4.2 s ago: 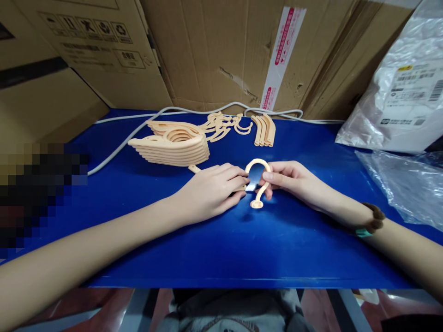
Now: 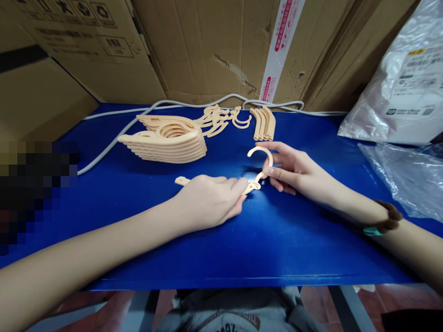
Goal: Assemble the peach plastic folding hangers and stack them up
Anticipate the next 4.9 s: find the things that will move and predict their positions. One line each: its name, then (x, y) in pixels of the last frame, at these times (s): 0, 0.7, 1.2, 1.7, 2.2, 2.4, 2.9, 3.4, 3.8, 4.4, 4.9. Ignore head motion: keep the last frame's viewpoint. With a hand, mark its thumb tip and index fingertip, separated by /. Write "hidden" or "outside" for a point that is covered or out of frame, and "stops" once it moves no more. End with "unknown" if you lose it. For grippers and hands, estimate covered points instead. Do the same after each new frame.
peach plastic hanger hook: (269, 158) (266, 149) (256, 141) (248, 135) (250, 137) (249, 138) (250, 139) (258, 142) (261, 145) (256, 144) (258, 141)
peach plastic hanger arm: (232, 192) (235, 196) (232, 189) (222, 188) (224, 188) (223, 188) (222, 189) stops
peach plastic hanger arm: (273, 120) (273, 120) (273, 120) (277, 122) (278, 146) (273, 164) (273, 175) (275, 178) (275, 177) (270, 182) (268, 183)
left hand: (242, 194)/(235, 195) (262, 181)/(261, 185) (260, 164)/(261, 166) (251, 158)/(258, 155) (251, 157)/(261, 155) (251, 158)/(261, 156) (251, 155)/(260, 155) (257, 165)/(266, 163) (257, 170)/(268, 166) (255, 174)/(264, 171) (254, 170)/(264, 169)
right hand: (264, 170)/(254, 148) (279, 137)/(275, 128) (267, 118)/(276, 113) (272, 119)/(275, 112) (276, 146)/(274, 152) (273, 170)/(265, 167) (268, 184)/(261, 177) (269, 186)/(264, 178) (272, 181)/(267, 176) (271, 188)/(260, 176) (270, 189)/(258, 176)

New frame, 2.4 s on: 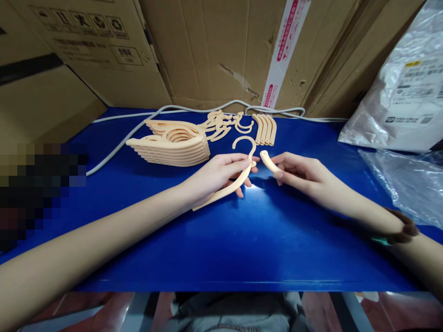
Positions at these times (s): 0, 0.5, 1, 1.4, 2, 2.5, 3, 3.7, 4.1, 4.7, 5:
peach plastic hanger hook: (252, 143) (253, 144) (261, 148) (263, 151) (259, 149) stops
peach plastic hanger arm: (276, 169) (275, 180) (277, 183) (277, 182) (272, 186) (270, 188) (269, 187) (270, 189) (271, 189) (272, 184) (272, 183)
left hand: (254, 163)/(263, 161) (254, 160)/(262, 160) (259, 169)/(268, 168) (260, 175)/(270, 171) (258, 179)/(266, 176) (256, 174)/(266, 173) (256, 171)/(265, 174) (257, 173)/(266, 174) (257, 173)/(266, 175) (259, 170)/(269, 170) (257, 173)/(269, 171)
right hand: (275, 175)/(267, 172) (270, 188)/(263, 181) (271, 190)/(266, 183) (274, 185)/(269, 180) (273, 193)/(262, 181) (272, 193)/(260, 180) (272, 193)/(259, 180) (272, 193)/(260, 186) (273, 194)/(261, 185) (276, 189)/(265, 178) (275, 186)/(267, 178)

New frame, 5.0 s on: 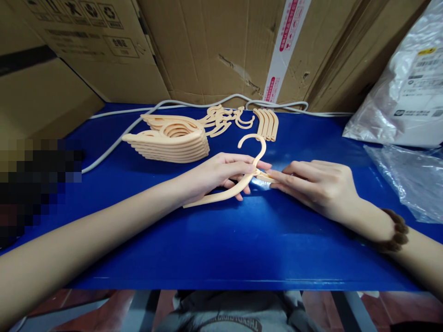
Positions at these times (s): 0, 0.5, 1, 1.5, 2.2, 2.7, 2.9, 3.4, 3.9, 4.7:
peach plastic hanger hook: (262, 142) (260, 148) (262, 149) (261, 143) (264, 145) (263, 149) (261, 148) (260, 145) (263, 145) (280, 162)
peach plastic hanger arm: (223, 196) (222, 195) (222, 196) (223, 197) (224, 196) (222, 197) (221, 198) (224, 199) (225, 199) (217, 180)
peach plastic hanger arm: (274, 180) (273, 181) (272, 184) (273, 185) (279, 177) (274, 183) (273, 185) (274, 184) (274, 185) (286, 180)
left hand: (258, 169)/(270, 167) (258, 172)/(268, 168) (259, 173)/(268, 169) (258, 173)/(268, 168) (260, 171)/(269, 168) (260, 173)/(269, 168) (259, 174)/(267, 172) (260, 171)/(267, 168) (261, 173)/(268, 170) (260, 195)/(260, 185)
right hand: (277, 183)/(269, 174) (277, 186)/(268, 175) (275, 190)/(264, 179) (275, 190)/(260, 177) (283, 184)/(270, 172) (280, 189)/(267, 176) (277, 191)/(264, 177) (278, 190)/(261, 177) (276, 190)/(262, 185) (277, 193)/(283, 178)

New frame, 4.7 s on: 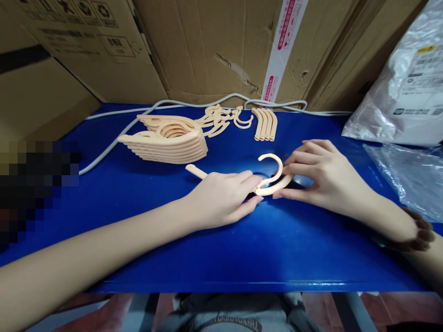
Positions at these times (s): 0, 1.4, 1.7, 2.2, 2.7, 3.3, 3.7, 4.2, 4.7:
peach plastic hanger hook: (278, 162) (269, 164) (270, 165) (277, 162) (277, 162) (277, 163) (277, 164) (276, 164) (274, 157)
peach plastic hanger arm: (215, 181) (272, 197) (275, 187) (279, 181) (279, 181) (279, 180) (279, 180) (278, 180) (269, 178)
peach plastic hanger arm: (285, 181) (274, 152) (273, 155) (278, 152) (279, 152) (277, 155) (277, 156) (276, 156) (277, 151)
small peach hanger end piece: hidden hidden hidden hidden hidden hidden (245, 113) (256, 165) (241, 170)
left hand: (258, 196)/(258, 186) (264, 201)/(252, 196) (257, 188)/(255, 182) (235, 151)/(233, 130) (233, 134)/(240, 125) (231, 130)/(227, 125) (244, 118)/(252, 108) (239, 167)/(243, 166) (246, 176)/(238, 171)
right hand: (275, 194)/(282, 178) (286, 171)/(279, 170) (287, 167)/(277, 166) (292, 161)/(283, 162) (293, 161)/(282, 162) (295, 161)/(282, 162) (295, 162)/(282, 162) (289, 163)/(279, 158) (272, 182)/(271, 179)

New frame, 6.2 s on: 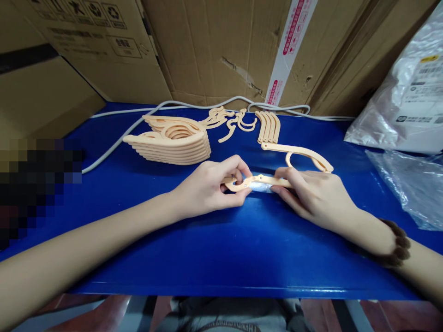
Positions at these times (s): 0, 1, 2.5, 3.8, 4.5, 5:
peach plastic hanger hook: (289, 160) (285, 163) (280, 164) (284, 167) (275, 183) (271, 178)
peach plastic hanger arm: (277, 182) (268, 192) (268, 191) (280, 206) (268, 219) (266, 214)
peach plastic hanger arm: (295, 149) (291, 151) (286, 156) (289, 157) (282, 173) (276, 168)
small peach hanger end piece: (237, 185) (246, 187) (247, 191) (255, 208) (238, 178) (234, 173)
left hand: (247, 192)/(249, 181) (244, 191)/(239, 195) (255, 197)/(237, 190) (258, 217)/(239, 207) (253, 187)/(244, 180) (247, 176)/(242, 173)
right hand: (276, 186)/(276, 179) (272, 195)/(265, 183) (273, 197)/(261, 187) (267, 214)/(271, 213) (264, 224)/(262, 222) (268, 220)/(257, 212)

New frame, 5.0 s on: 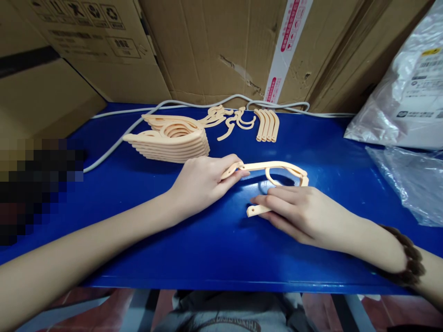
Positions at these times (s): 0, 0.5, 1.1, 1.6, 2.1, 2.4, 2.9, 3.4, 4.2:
peach plastic hanger hook: (269, 174) (273, 179) (279, 165) (279, 166) (277, 166) (278, 166) (275, 166) stops
peach plastic hanger arm: (263, 209) (262, 208) (268, 191) (267, 189) stops
peach plastic hanger arm: (273, 164) (277, 169) (283, 155) (283, 157) (283, 157) (283, 155) (281, 157) (278, 159) (280, 156)
small peach hanger end piece: (233, 170) (236, 176) (239, 179) (245, 184) (248, 184) stops
left hand: (245, 173)/(240, 170) (248, 177)/(245, 174) (244, 183)/(237, 183) (247, 186)/(238, 191) (247, 188)/(240, 193) (245, 185)/(237, 193) (251, 191)/(237, 183) (250, 184)/(233, 184) (248, 187)/(235, 188)
right hand: (265, 215)/(255, 208) (265, 214)/(254, 206) (270, 198)/(262, 193) (269, 195)/(262, 188) (268, 195)/(259, 187) (268, 194)/(259, 186) (265, 193)/(258, 186) (264, 190)/(264, 193) (267, 191)/(264, 190)

